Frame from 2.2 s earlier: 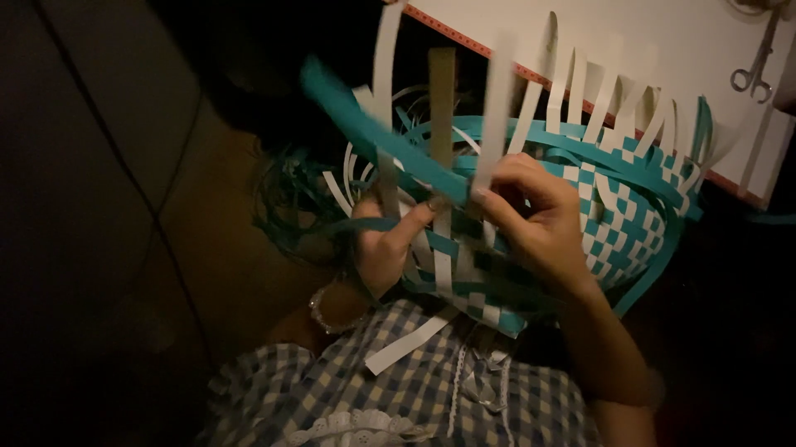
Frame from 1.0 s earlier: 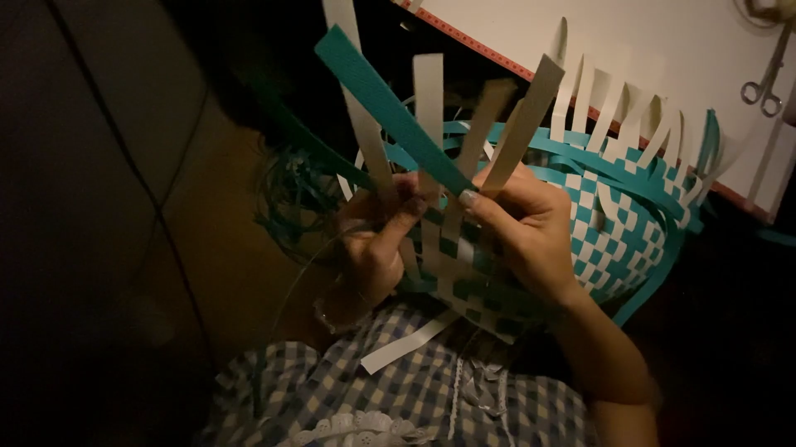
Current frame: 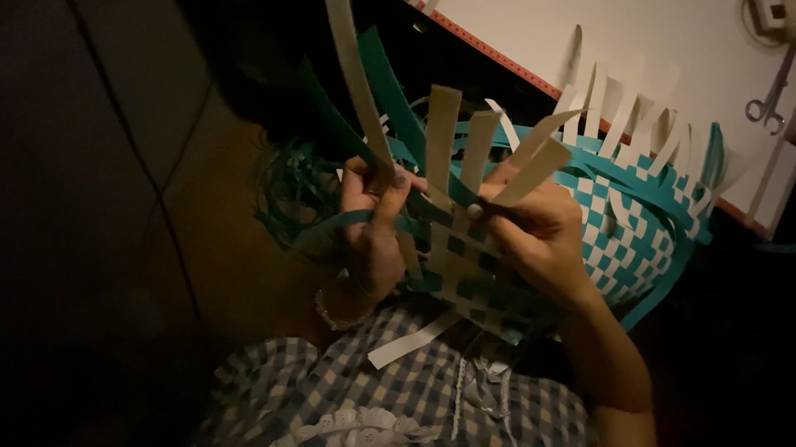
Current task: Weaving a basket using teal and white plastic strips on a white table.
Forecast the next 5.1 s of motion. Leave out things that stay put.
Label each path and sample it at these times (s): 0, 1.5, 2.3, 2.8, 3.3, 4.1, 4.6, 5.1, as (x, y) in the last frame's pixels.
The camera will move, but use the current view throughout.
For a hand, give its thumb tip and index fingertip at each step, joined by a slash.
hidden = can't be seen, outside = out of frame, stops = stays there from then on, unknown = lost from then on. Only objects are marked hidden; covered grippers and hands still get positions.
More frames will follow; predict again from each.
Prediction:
partly woven teal and white basket: (535, 231) (511, 232) (511, 234) (526, 235) (544, 238) (568, 238) (590, 244) (631, 210)
left hand: (401, 178)/(394, 169) (345, 161)/(320, 151) (345, 170)/(330, 152) (363, 200)/(358, 178) (359, 202)/(358, 190) (432, 222)/(427, 206) (490, 223)/(470, 196) (543, 128)/(537, 92)
right hand: (481, 211)/(467, 206) (454, 132)/outside unknown

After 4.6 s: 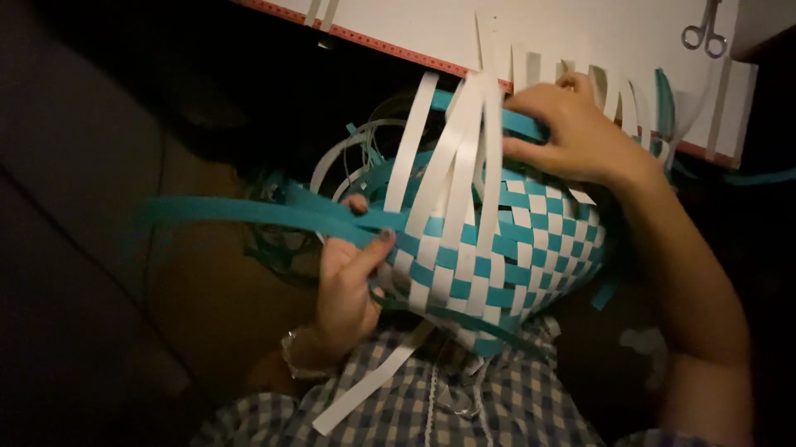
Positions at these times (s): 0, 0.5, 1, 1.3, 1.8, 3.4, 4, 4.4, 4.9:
partly woven teal and white basket: (498, 217) (487, 201) (455, 256) (454, 261) (443, 249) (450, 242) (472, 230) (472, 225) (496, 221)
left hand: (385, 229)/(361, 204) (358, 145)/(348, 100) (330, 251)/(300, 222) (367, 256)/(331, 231) (333, 238)/(356, 200) (358, 234)/(367, 234) (379, 235)/(377, 228) (358, 234)/(365, 239) (397, 236)/(383, 230)
right hand: (498, 143)/(489, 120) (641, 96)/(595, 63) (492, 236)/(440, 134) (446, 247)/(392, 135) (429, 188)/(433, 171) (494, 187)/(393, 72) (433, 174)/(451, 124) (476, 182)/(485, 157) (464, 158)/(483, 110)

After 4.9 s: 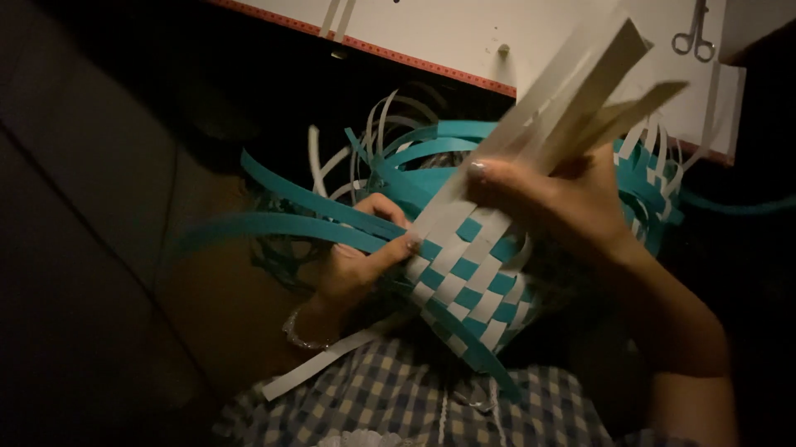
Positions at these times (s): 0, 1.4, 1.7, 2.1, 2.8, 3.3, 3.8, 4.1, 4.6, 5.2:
partly woven teal and white basket: (510, 230) (500, 231) (496, 229) (501, 234) (522, 226) (526, 230) (528, 217) (537, 203) (537, 214) (535, 198)
left hand: (416, 240)/(403, 235) (382, 224)/(376, 221) (374, 234)/(372, 246) (355, 259)/(380, 260) (382, 269)/(377, 269) (372, 275)/(380, 267) (184, 224)/(176, 183) (122, 373)/(97, 382) (435, 254)/(421, 216) (445, 266)/(428, 236)
right hand: (485, 170)/(502, 132) (487, 151)/(477, 147) (505, 208)/(490, 153) (545, 276)/(611, 255) (400, 269)/(398, 248) (406, 252)/(421, 246) (435, 227)/(454, 227) (431, 194)/(450, 194) (428, 213)/(447, 217) (579, 209)/(594, 203)

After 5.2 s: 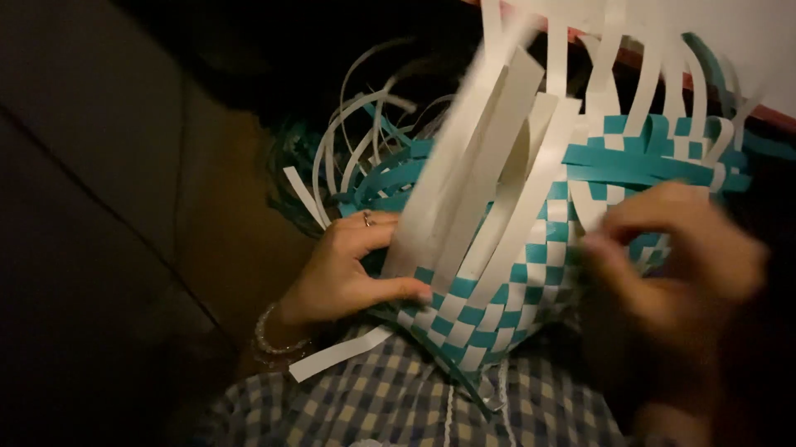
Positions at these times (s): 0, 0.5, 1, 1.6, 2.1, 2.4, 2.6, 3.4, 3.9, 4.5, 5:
partly woven teal and white basket: (529, 223) (500, 246) (508, 251) (519, 219) (503, 230) (495, 228) (492, 226) (448, 254) (485, 255) (485, 214) (487, 222)
left hand: (430, 299)/(412, 264) (415, 324)/(438, 263) (475, 312)/(472, 239) (456, 291)/(482, 253) (449, 298)/(451, 230) (449, 281)/(416, 272) (449, 278)/(398, 288) (468, 353)/(451, 385) (481, 337)/(485, 345) (468, 239)/(443, 240) (447, 233)/(438, 231)
right hand: (578, 241)/(595, 235) (459, 303)/(468, 264) (468, 293)/(480, 268) (581, 198)/(562, 177) (486, 267)/(479, 255) (459, 266)/(468, 264) (464, 278)/(471, 265) (441, 328)/(428, 305) (433, 305)/(449, 280) (525, 203)/(538, 202) (470, 238)/(470, 235)

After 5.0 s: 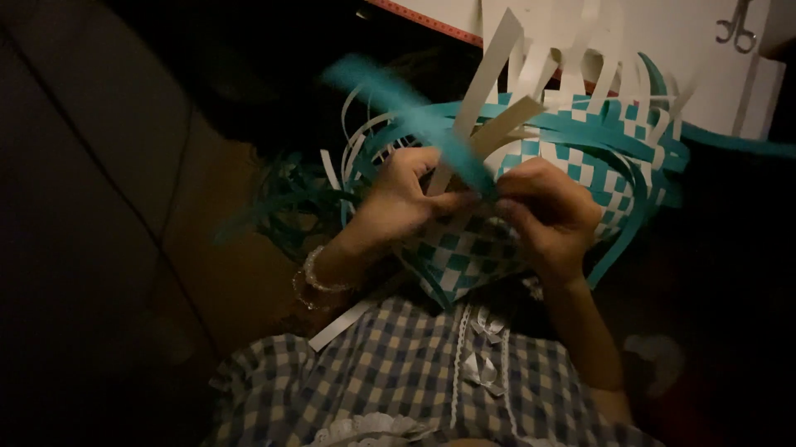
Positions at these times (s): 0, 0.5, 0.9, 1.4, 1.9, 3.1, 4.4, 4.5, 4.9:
partly woven teal and white basket: (512, 184) (498, 190) (503, 185) (512, 175) (521, 173) (521, 171) (522, 171) (521, 169) (514, 174)
left hand: (471, 195)/(462, 193) (464, 204)/(462, 187) (456, 214)/(450, 182) (461, 170)/(451, 170) (460, 192)/(448, 185) (452, 192)/(437, 159) (462, 176)/(443, 145) (459, 174)/(442, 145) (461, 187)/(444, 149)
right hand: (495, 197)/(495, 195) (523, 168)/(519, 173) (501, 170)/(498, 172) (501, 179)/(502, 181) (482, 185)/(483, 181) (499, 195)/(503, 190) (477, 176)/(492, 156) (478, 175)/(496, 150) (465, 184)/(499, 138)

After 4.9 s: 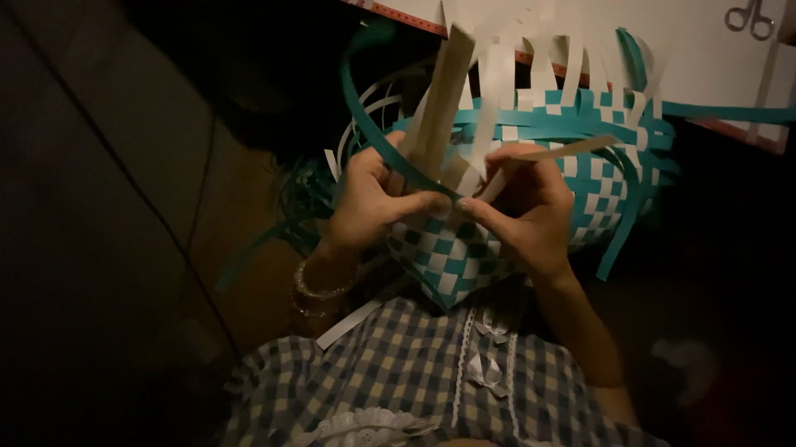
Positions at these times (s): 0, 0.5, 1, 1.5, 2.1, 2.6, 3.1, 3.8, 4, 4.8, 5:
partly woven teal and white basket: (507, 186) (519, 192) (528, 190) (491, 193) (483, 193) (481, 196) (475, 200) (461, 199) (460, 201) (462, 187) (467, 185)
left hand: (454, 201)/(436, 164) (438, 212)/(421, 183) (442, 177)/(398, 185) (436, 189)/(406, 179) (402, 168)/(387, 175) (398, 168)/(387, 152) (338, 170)/(368, 152) (382, 175)/(386, 143) (375, 168)/(377, 134) (328, 179)/(339, 193) (332, 201)/(332, 214)
right hand: (461, 197)/(492, 152) (475, 182)/(497, 162) (449, 195)/(471, 196) (461, 181)/(472, 194) (468, 177)/(483, 202) (468, 185)/(481, 205) (480, 174)/(495, 204) (480, 178)/(496, 204) (477, 178)/(489, 199) (442, 240)/(446, 200) (448, 246)/(448, 215)

